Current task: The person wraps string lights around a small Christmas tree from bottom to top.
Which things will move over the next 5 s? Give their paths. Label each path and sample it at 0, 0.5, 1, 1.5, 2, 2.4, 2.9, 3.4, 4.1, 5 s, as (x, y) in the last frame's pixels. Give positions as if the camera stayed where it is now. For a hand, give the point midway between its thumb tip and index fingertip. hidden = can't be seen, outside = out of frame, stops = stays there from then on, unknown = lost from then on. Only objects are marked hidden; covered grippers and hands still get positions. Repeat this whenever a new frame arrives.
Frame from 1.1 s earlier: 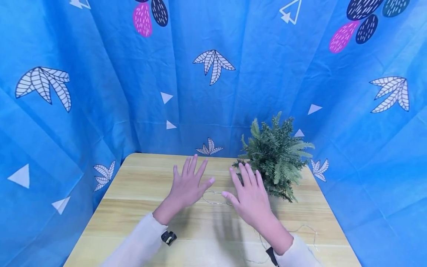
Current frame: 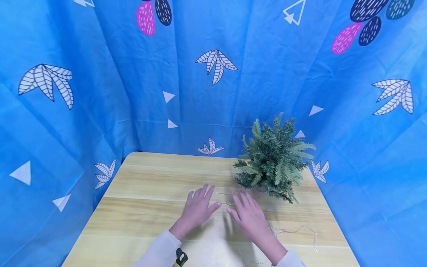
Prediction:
white string lights: (272, 231) (272, 231) (272, 231) (269, 223) (267, 222) (268, 221) (267, 230) (268, 235) (266, 228) (276, 228)
left hand: (214, 195) (214, 199) (215, 202) (216, 207) (214, 210) (215, 209) (213, 210) (209, 208) (208, 195) (216, 180)
right hand: (228, 201) (230, 203) (230, 205) (232, 210) (232, 211) (234, 211) (242, 211) (248, 209) (259, 207) (280, 201)

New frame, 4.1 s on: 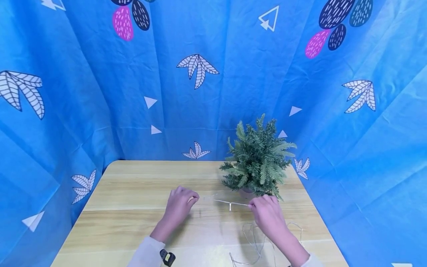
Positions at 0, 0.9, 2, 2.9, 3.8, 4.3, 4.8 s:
white string lights: (252, 225) (259, 225) (281, 215) (285, 208) (305, 197) stops
left hand: (196, 200) (203, 184) (216, 174) (221, 171) (299, 165) (305, 169) (302, 167)
right hand: (247, 208) (266, 199) (296, 192) (308, 186) (308, 171) (308, 169) (311, 166)

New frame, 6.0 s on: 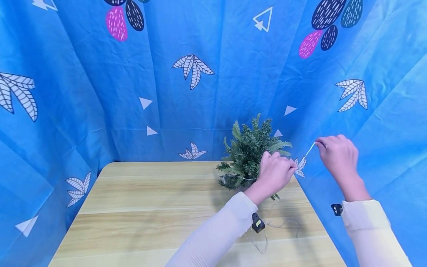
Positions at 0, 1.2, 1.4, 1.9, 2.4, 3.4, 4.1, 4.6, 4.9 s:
white string lights: (297, 171) (302, 162) (302, 163) (305, 169) (305, 154) (299, 155) (301, 149) (304, 135) (305, 132)
left hand: (295, 167) (293, 171) (292, 174) (287, 184) (303, 170) (308, 132) (301, 127) (293, 125) (292, 126)
right hand: (315, 140) (331, 127) (335, 124) (340, 122) (334, 125) (310, 133) (320, 126) (336, 129) (344, 129)

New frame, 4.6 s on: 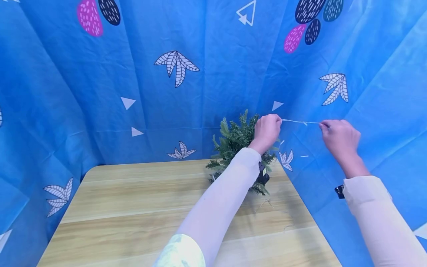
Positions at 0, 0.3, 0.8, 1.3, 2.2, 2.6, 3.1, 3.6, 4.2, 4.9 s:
white string lights: (290, 130) (291, 127) (291, 124) (296, 127) (296, 120) (287, 121) (279, 125) (274, 130) (270, 132) (268, 133)
left hand: (280, 120) (278, 121) (283, 120) (299, 113) (294, 103) (279, 98) (266, 96) (254, 94) (242, 94) (231, 94)
right hand: (320, 123) (328, 123) (321, 115) (314, 114) (297, 122) (289, 129) (280, 134) (276, 137) (276, 142) (277, 143)

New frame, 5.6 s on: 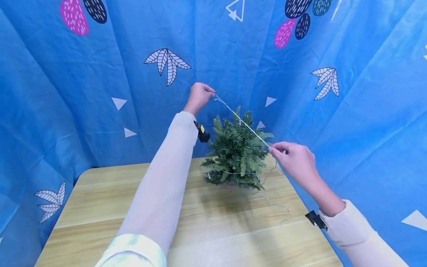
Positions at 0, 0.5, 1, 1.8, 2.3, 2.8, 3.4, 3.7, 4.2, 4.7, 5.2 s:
white string lights: (256, 135) (251, 139) (245, 141) (236, 151) (223, 165) (222, 173) (232, 169) (236, 171) (241, 172) (245, 171) (268, 173)
left hand: (211, 93) (203, 95) (198, 96) (198, 103) (196, 111) (199, 126) (202, 135) (203, 139) (199, 141) (216, 151) (262, 170)
right hand: (266, 148) (264, 155) (257, 158) (245, 167) (228, 183) (226, 189) (243, 187) (253, 184) (267, 178) (273, 175) (269, 176)

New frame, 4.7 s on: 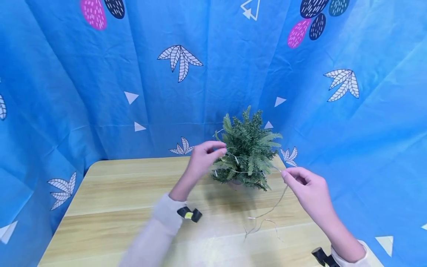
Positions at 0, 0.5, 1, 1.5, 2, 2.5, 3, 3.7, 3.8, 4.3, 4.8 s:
white string lights: (252, 169) (275, 173) (272, 170) (272, 165) (269, 159) (271, 157) (271, 156) (271, 157) (270, 157) (271, 156) (275, 154)
left hand: (224, 148) (268, 169) (266, 167) (261, 163) (257, 162) (259, 163) (260, 165) (262, 167) (261, 167) (259, 165) (261, 160)
right hand: (280, 175) (276, 176) (278, 176) (292, 175) (304, 158) (312, 143) (316, 129) (318, 118) (319, 117) (330, 115) (330, 111)

